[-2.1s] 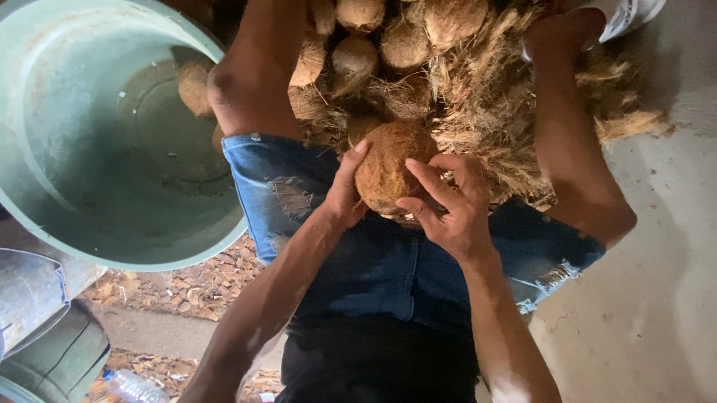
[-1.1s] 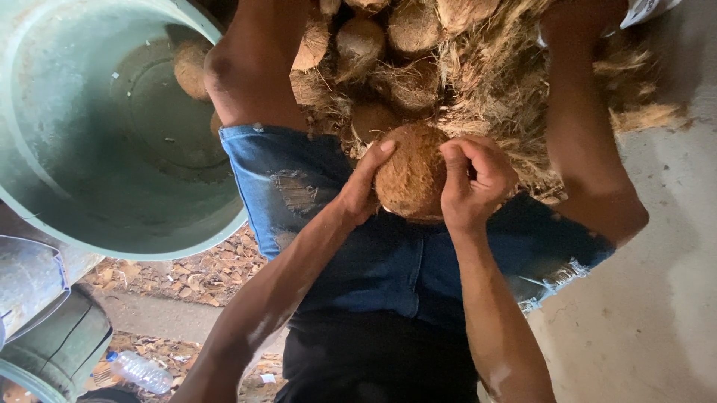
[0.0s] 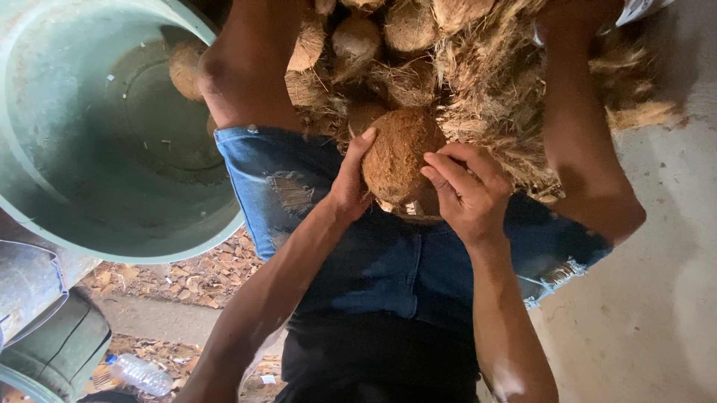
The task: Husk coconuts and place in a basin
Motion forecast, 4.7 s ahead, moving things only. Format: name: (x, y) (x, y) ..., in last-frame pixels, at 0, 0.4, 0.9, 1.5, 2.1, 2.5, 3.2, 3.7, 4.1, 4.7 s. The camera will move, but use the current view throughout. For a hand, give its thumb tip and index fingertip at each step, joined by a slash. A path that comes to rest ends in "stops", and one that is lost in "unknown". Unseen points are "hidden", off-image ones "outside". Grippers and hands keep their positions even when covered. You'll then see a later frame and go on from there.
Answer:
brown husked coconut: (403, 156) (406, 160) (403, 157) (398, 150) (395, 145) (400, 145) (398, 153) (397, 145) (417, 138) (445, 193)
left hand: (372, 126)/(398, 124) (376, 129)/(402, 129) (369, 125)/(399, 126) (358, 117)/(392, 119) (353, 115)/(385, 122) (365, 111)/(391, 123) (364, 120)/(384, 136) (359, 106)/(393, 124) (366, 121)/(420, 138) (361, 142)/(406, 147)
right hand: (424, 165)/(425, 155) (447, 147)/(444, 155) (473, 132)/(462, 147) (493, 111)/(483, 114) (528, 83)/(540, 79) (520, 58)/(536, 47) (508, 30)/(514, 28) (497, 31)/(504, 31) (433, 209)/(464, 83) (492, 159)/(454, 144)

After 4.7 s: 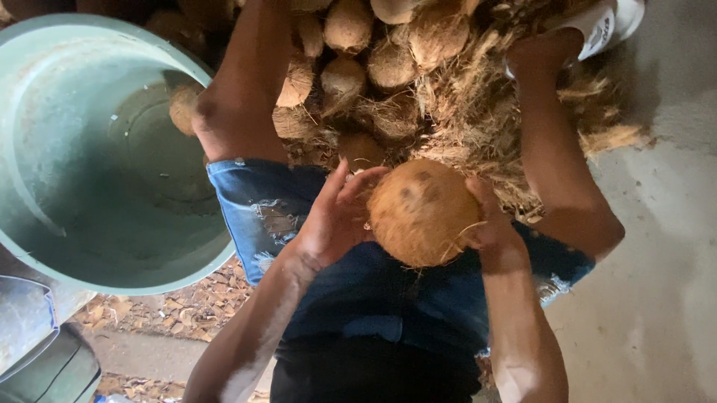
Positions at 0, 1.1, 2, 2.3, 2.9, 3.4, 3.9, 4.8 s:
brown husked coconut: (425, 213) (383, 216) (382, 228) (380, 232) (387, 244) (389, 245) (385, 246) (392, 233)
left hand: (342, 168)/(387, 172) (334, 184)/(380, 178) (333, 192)/(379, 189) (329, 193)/(380, 193) (338, 203)/(386, 201) (340, 202)/(387, 200) (337, 203)/(381, 201) (335, 194)/(386, 194)
right hand: (465, 180)/(431, 168) (399, 250)/(411, 200) (476, 184)/(466, 179) (515, 223)/(468, 169) (427, 231)/(417, 218) (450, 208)/(442, 208) (426, 196)/(422, 190) (448, 191)/(437, 200)

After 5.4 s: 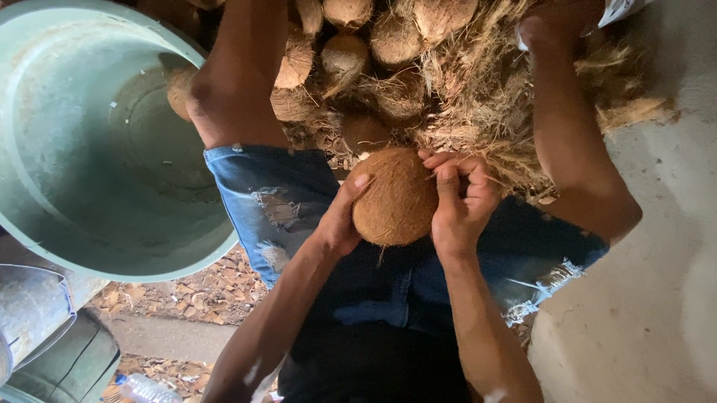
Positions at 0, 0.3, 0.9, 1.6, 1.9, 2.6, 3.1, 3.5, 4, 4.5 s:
brown husked coconut: (393, 197) (392, 197) (378, 196) (372, 183) (371, 181) (367, 186) (357, 166) (394, 175) (405, 198) (396, 219)
left hand: (370, 174)/(390, 153) (351, 174)/(384, 164) (329, 155)/(372, 155) (326, 145)/(368, 146) (326, 146)/(367, 151) (322, 160)/(362, 160) (323, 138)/(373, 144) (335, 147)/(396, 153) (369, 170)/(389, 146) (368, 190)/(393, 160)
right hand: (446, 161)/(439, 173) (465, 157)/(456, 165) (541, 131)/(531, 135) (506, 77)/(495, 90) (486, 65)/(479, 74) (466, 50)/(465, 66) (463, 64)/(435, 60) (410, 237)/(453, 125) (412, 241)/(452, 147) (425, 246)/(442, 166)

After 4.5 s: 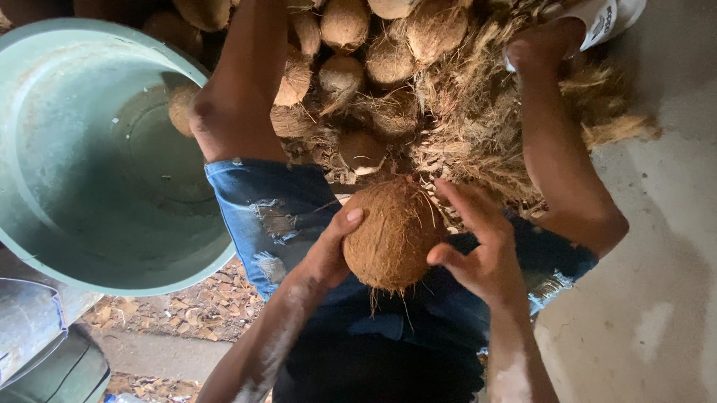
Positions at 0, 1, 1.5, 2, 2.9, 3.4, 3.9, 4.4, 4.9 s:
brown husked coconut: (393, 235) (388, 240) (393, 245) (385, 246) (386, 246) (387, 246) (380, 244) (365, 186) (365, 167)
left hand: (366, 208)/(390, 178) (362, 213)/(384, 186) (366, 219)/(391, 188) (357, 227)/(382, 187) (361, 225)/(382, 184) (354, 236)/(391, 187) (335, 212)/(378, 203) (316, 158)/(354, 154) (319, 135)/(356, 138)
right hand: (422, 262)/(437, 184) (409, 216)/(406, 214) (437, 180)/(430, 196) (465, 173)/(451, 187) (401, 202)/(405, 197) (447, 170)/(436, 185) (507, 142)/(491, 154) (504, 113)/(492, 126) (487, 77)/(478, 89)

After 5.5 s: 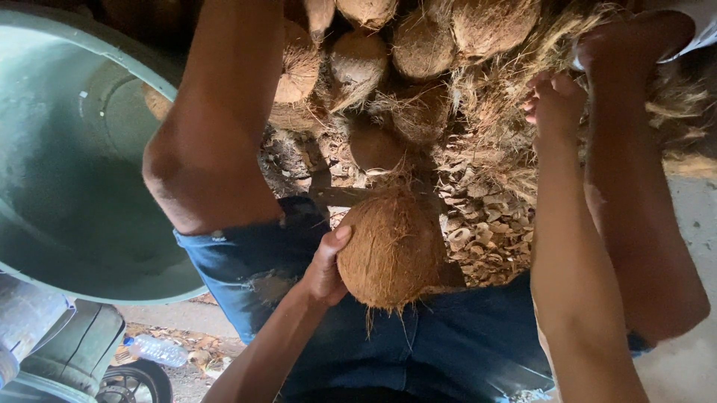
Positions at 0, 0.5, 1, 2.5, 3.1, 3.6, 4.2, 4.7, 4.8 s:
brown husked coconut: (390, 249) (389, 248) (384, 276) (412, 335) (411, 338) (406, 316) (377, 330) (376, 328) (377, 324)
left hand: (347, 230)/(384, 213) (345, 220)/(381, 210) (327, 245)/(394, 232) (391, 314)/(414, 279) (397, 327)/(407, 272) (377, 300)/(398, 262) (332, 282)/(392, 264) (333, 276)/(393, 259) (332, 275)/(392, 258)
right hand: (539, 75)/(531, 85) (527, 78)/(529, 82) (441, 370)/(456, 242) outside/(463, 395) (465, 369)/(460, 367) (522, 393)/(498, 382) (607, 365)/(557, 363) outside/(453, 348) outside/(456, 356)

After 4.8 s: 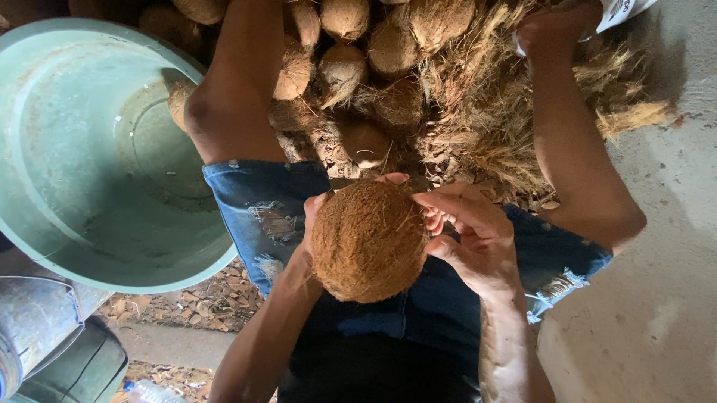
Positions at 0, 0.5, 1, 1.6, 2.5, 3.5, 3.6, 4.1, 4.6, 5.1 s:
brown husked coconut: (369, 241) (377, 229) (380, 217) (373, 214) (373, 214) (375, 220) stops
left hand: (323, 185)/(378, 186) (323, 176)/(378, 175) (324, 166)/(375, 165) (332, 169)/(369, 163) (333, 171)/(370, 167) (337, 176)/(375, 175) (338, 174)/(376, 171) (338, 174)/(374, 171) stops
right hand: (426, 245)/(424, 194) (430, 197)/(430, 200) (436, 193)/(430, 202) (398, 217)/(391, 198) (417, 219)/(405, 203) (440, 183)/(442, 182) (441, 181)/(442, 180) (407, 210)/(406, 192) (426, 181)/(419, 191) (438, 178)/(432, 188)

